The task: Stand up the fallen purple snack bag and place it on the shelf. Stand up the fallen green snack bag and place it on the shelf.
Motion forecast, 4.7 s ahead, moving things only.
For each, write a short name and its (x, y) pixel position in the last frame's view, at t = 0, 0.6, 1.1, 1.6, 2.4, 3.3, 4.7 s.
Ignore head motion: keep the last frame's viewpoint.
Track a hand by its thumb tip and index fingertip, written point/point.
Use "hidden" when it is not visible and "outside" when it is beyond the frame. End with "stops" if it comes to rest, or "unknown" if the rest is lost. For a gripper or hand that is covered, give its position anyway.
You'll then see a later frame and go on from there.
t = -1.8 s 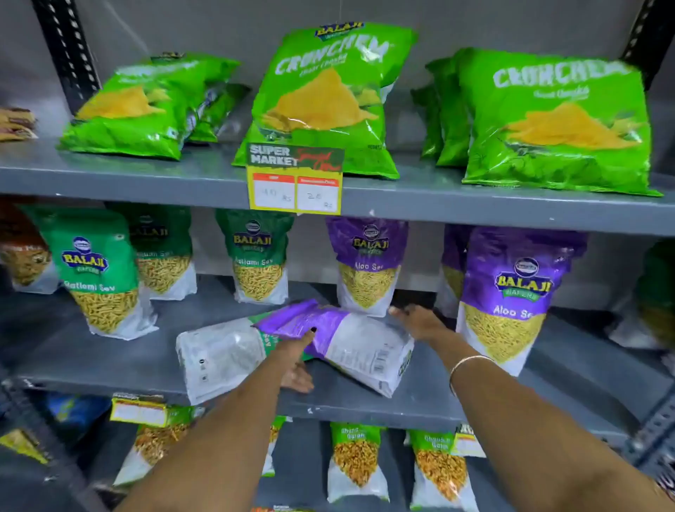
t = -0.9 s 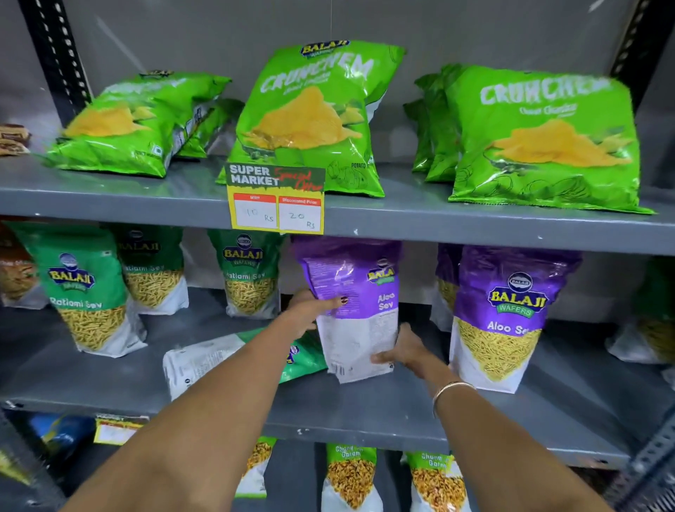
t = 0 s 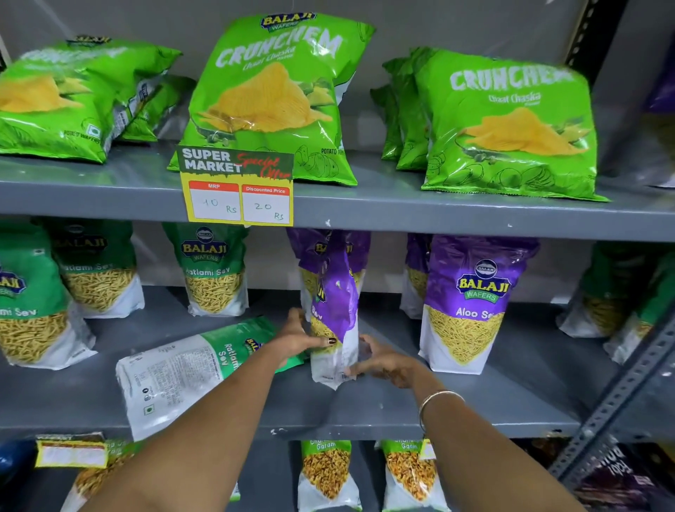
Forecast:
purple Aloo Sev snack bag: (335, 311) (349, 302) stops
green Ratlami Sev snack bag: (202, 367) (202, 367) (202, 367) (169, 372) (140, 289) (150, 307) (190, 293)
left hand: (328, 345)/(314, 320) (334, 335)/(308, 315) (281, 329)/(261, 314) (168, 354)/(168, 364) (172, 339)/(162, 319) (158, 345)/(161, 322) (161, 341)/(149, 333)
right hand: (346, 374)/(346, 344) (371, 344)/(373, 331) (373, 361)/(377, 361) (262, 355)/(255, 355) (217, 263)/(212, 263) (175, 359)/(208, 333) (221, 368)/(227, 367)

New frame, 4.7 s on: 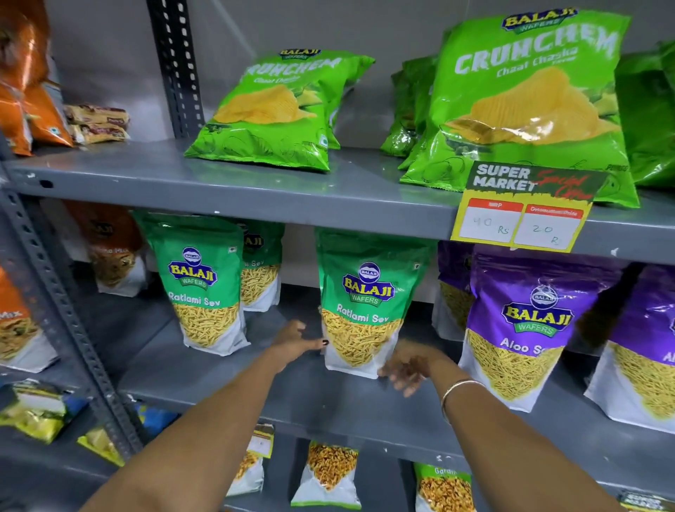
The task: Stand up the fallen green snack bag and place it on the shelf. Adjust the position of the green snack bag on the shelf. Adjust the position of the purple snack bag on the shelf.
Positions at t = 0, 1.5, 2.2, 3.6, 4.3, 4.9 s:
green Ratlami Sev snack bag: (366, 303) (345, 301) (345, 301) (350, 341) (344, 341) (344, 341)
green Ratlami Sev snack bag: (198, 283) (189, 318) (183, 326) stops
left hand: (319, 343)/(301, 333) (163, 377)/(162, 358) (180, 421)/(158, 430) (326, 399)/(312, 369) (320, 445)/(300, 453) (498, 384)/(459, 355)
right hand: (378, 380)/(385, 380) (177, 372)/(212, 343) (256, 384)/(301, 366) (351, 404)/(382, 367) (392, 409)/(428, 381) (522, 396)/(526, 370)

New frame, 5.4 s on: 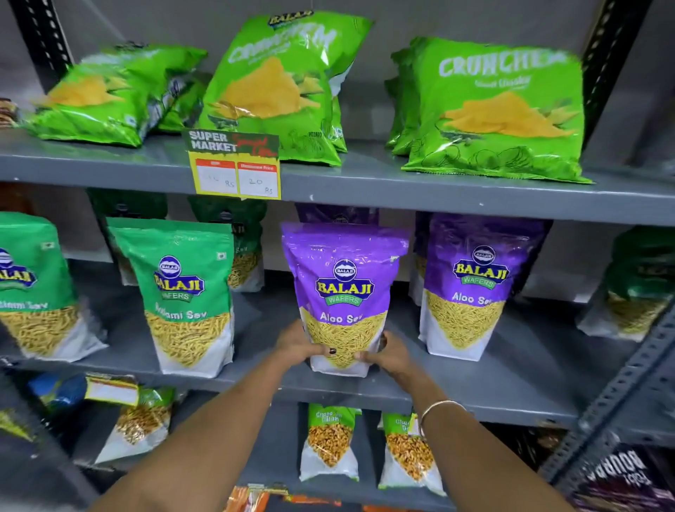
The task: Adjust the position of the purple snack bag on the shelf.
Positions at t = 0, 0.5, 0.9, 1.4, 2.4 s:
purple Aloo Sev snack bag: (472, 287) (472, 287) (472, 287) (466, 290) (493, 321)
left hand: (332, 352)/(318, 328) (333, 362)/(313, 337) (324, 405)/(303, 417) (446, 333)/(410, 305) (471, 372)/(446, 353)
right hand: (349, 357)/(367, 338) (353, 370)/(367, 352) (397, 367)/(420, 352) (465, 332)/(489, 323) (502, 369)/(507, 349)

